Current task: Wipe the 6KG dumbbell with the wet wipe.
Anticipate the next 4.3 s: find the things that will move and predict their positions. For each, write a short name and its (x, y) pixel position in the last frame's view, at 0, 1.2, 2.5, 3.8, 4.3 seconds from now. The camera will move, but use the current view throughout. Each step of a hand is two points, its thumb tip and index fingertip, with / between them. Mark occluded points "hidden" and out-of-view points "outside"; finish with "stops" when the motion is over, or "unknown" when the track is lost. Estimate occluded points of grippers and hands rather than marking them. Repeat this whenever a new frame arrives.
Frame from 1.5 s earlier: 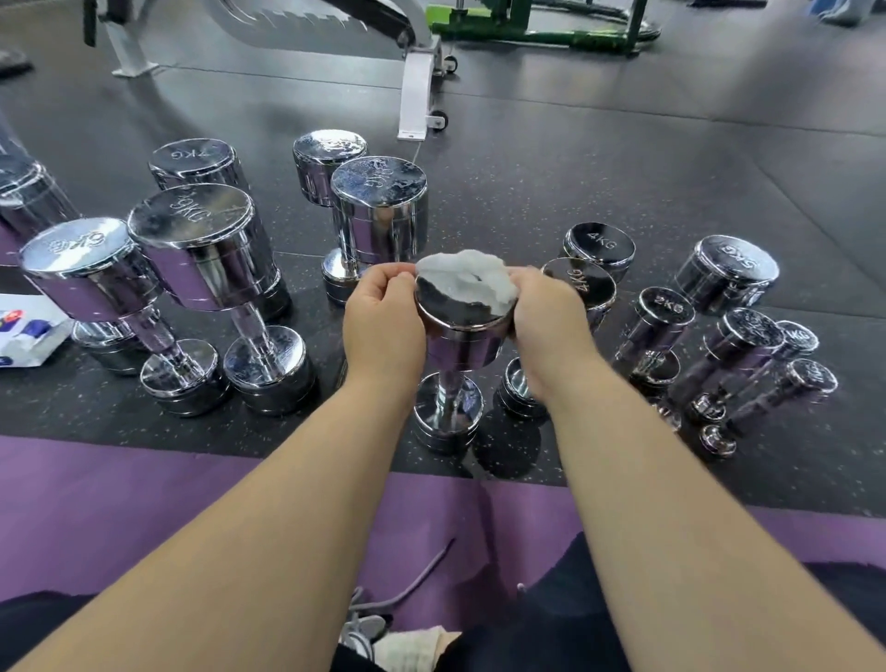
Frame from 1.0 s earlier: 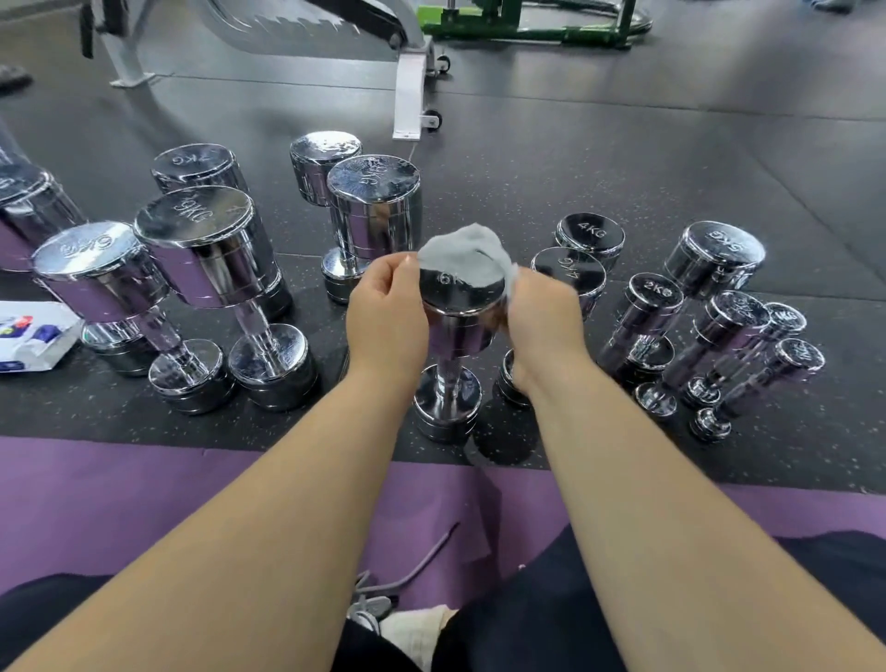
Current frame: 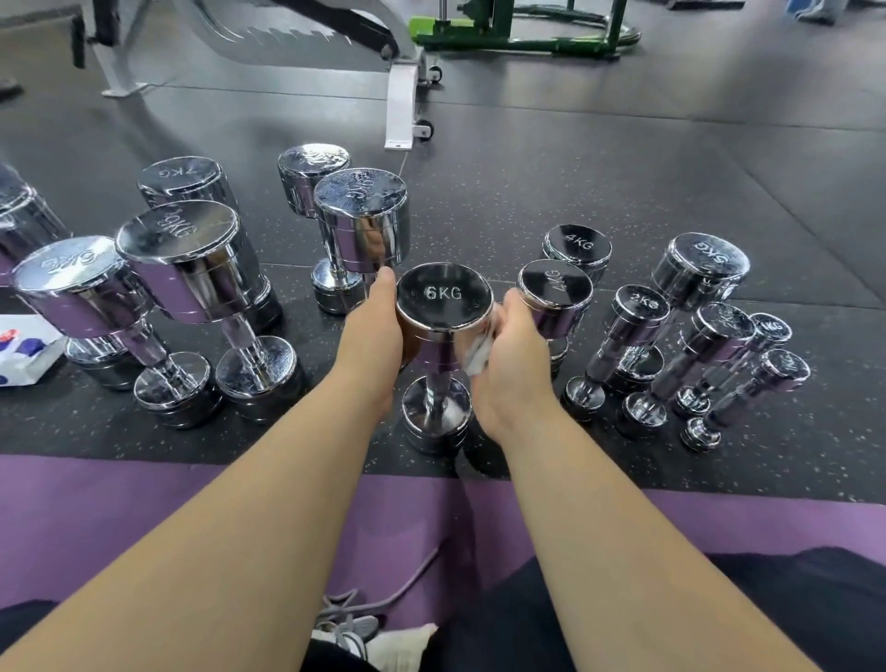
white wet wipe: (479, 352) (440, 334) (402, 329) (420, 258) hidden
left hand: (391, 266)/(425, 294) (402, 346)/(400, 336) (385, 343)/(409, 346) (416, 265)/(431, 286) (417, 269)/(440, 312)
right hand: (497, 290)/(457, 296) (460, 355)/(465, 338) (491, 327)/(493, 322) (484, 288)/(455, 286) (472, 283)/(443, 328)

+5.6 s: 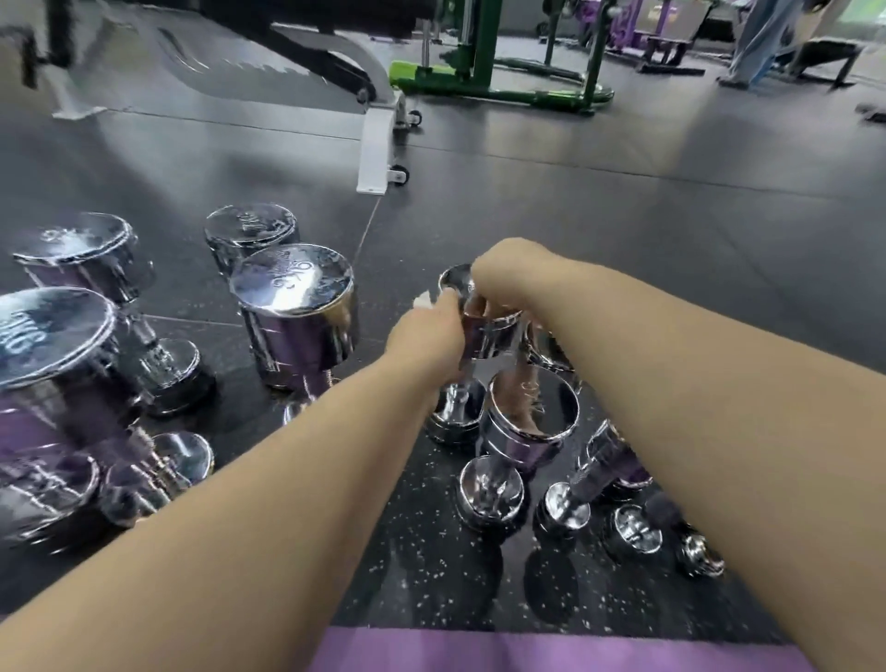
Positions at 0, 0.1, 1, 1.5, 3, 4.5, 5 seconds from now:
white wet wipe: (424, 301) (414, 313) (243, 378) (242, 413) (318, 412) (376, 404) (431, 458)
chrome 9KG dumbbell: (307, 363) (307, 363) (344, 452) (351, 506) (342, 502) (348, 497) (349, 507)
left hand: (450, 284)/(441, 310) (418, 310)/(437, 322) (240, 375)/(315, 373) (242, 397)/(339, 419) (386, 538)/(352, 412) (387, 541)/(343, 405) (381, 533)/(331, 415)
right hand: (478, 286)/(474, 309) (465, 280)/(460, 299) (365, 384)/(313, 395) (364, 410)/(337, 465) (325, 411)/(319, 342) (400, 387)/(389, 379) (392, 459)/(373, 425)

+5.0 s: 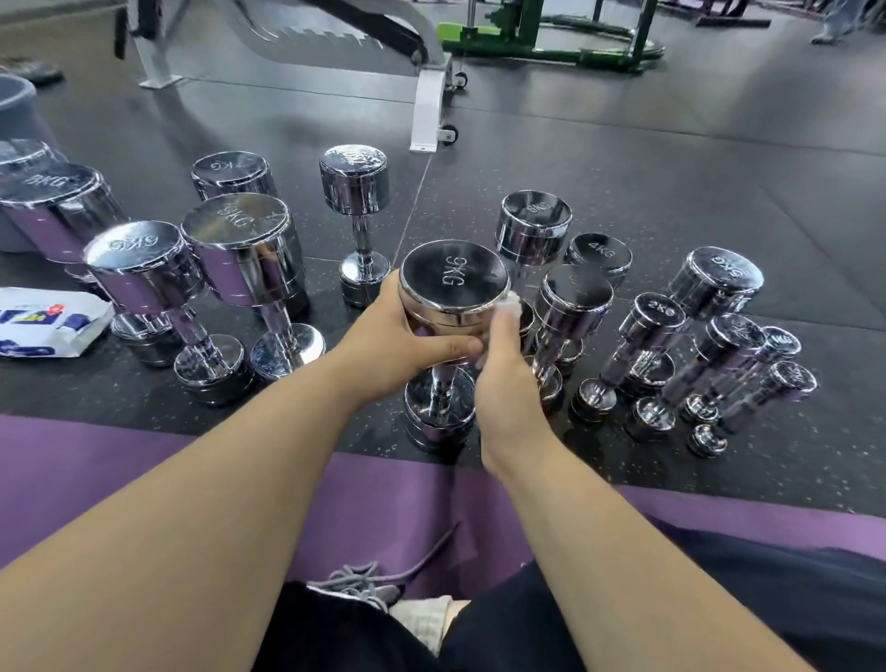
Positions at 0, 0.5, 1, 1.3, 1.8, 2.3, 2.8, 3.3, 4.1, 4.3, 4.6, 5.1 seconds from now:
white wet wipe: (508, 305) (510, 265) (506, 303) (510, 306) (496, 311) (469, 349) (438, 345) (444, 327) (444, 312) (440, 339) (436, 324) (424, 321)
left hand: (474, 351)/(436, 280) (470, 355)/(435, 282) (475, 353)/(436, 279) (474, 350)/(436, 277) (483, 355)/(441, 295) (388, 304)/(412, 307) (404, 324)/(439, 366) (422, 299)/(431, 318) (421, 312)/(417, 310) (412, 347)/(413, 339) (415, 326)/(412, 315) (422, 313)/(422, 322)
right hand: (492, 284)/(460, 297) (505, 249)/(475, 263) (510, 280)/(447, 297) (515, 280)/(461, 298) (505, 315)/(493, 287) (476, 337)/(481, 338) (436, 343)/(463, 352) (435, 329)/(451, 350) (429, 318)/(456, 338) (423, 347)/(444, 368) (436, 349)/(439, 355) (509, 308)/(499, 316)

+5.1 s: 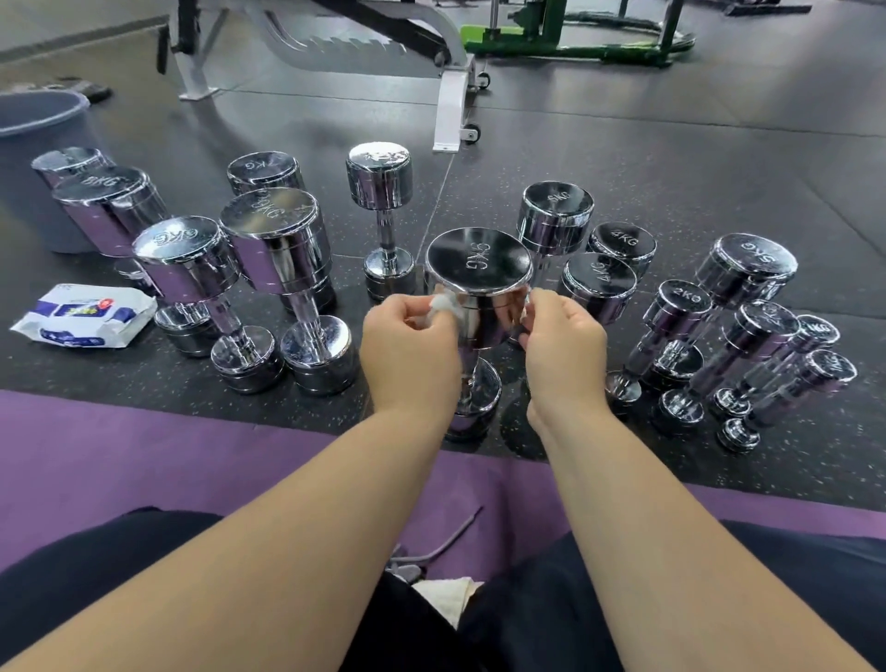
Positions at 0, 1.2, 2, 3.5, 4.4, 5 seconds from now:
white wet wipe: (446, 305) (422, 262) (445, 233) (527, 251) (525, 306) (527, 318)
left hand: (444, 297)/(444, 306) (426, 272)/(458, 265) (451, 236)/(465, 249) (430, 233)/(462, 248) (414, 266)/(451, 288) (418, 277)/(456, 296)
right hand: (529, 293)/(519, 300) (514, 241)/(496, 251) (523, 240)/(492, 251) (526, 268)/(527, 261) (519, 306)/(523, 290) (522, 338)/(512, 307)

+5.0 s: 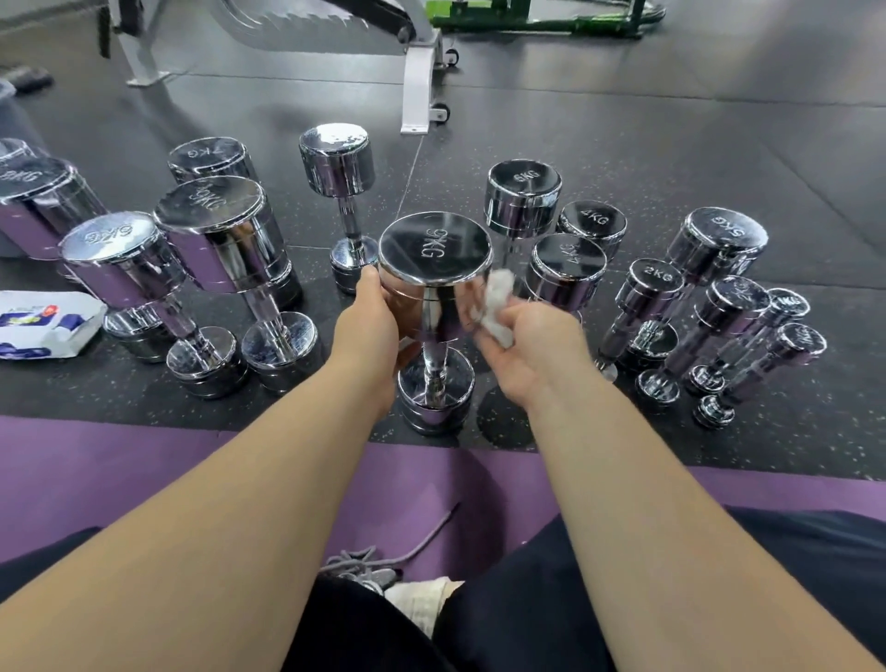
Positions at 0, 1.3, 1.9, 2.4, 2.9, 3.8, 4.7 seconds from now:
white wet wipe: (496, 305) (420, 340) (463, 317) (497, 300) (486, 325) (483, 328) (448, 343)
left hand: (378, 267)/(419, 285) (392, 323)/(435, 338) (404, 285)/(429, 295) (397, 282)/(415, 285) (405, 290)/(413, 297) (373, 278)/(403, 285) (393, 307)/(433, 326)
right hand: (491, 327)/(480, 294) (454, 353)/(449, 331) (491, 301)/(477, 299) (507, 265)/(460, 292) (486, 293)/(464, 290) (482, 308)/(468, 306) (502, 305)/(463, 320)

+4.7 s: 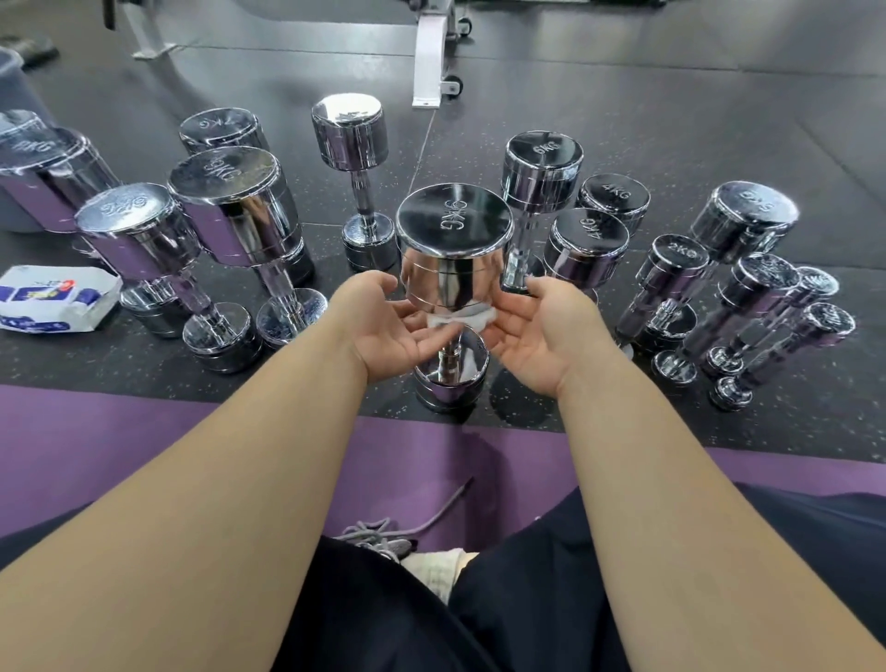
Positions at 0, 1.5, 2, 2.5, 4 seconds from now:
white wet wipe: (464, 320) (423, 280) (422, 337) (418, 324) (449, 318)
chrome 9KG dumbbell: (451, 296) (436, 275) (430, 321) (438, 326) (446, 324)
left hand: (409, 283)/(449, 302) (416, 278)/(424, 295) (415, 330)/(422, 339) (421, 316)/(426, 299) (451, 324)/(443, 318)
right hand: (520, 281)/(479, 296) (439, 278)/(440, 282) (448, 338)/(447, 349) (448, 317)/(429, 320) (443, 310)/(439, 311)

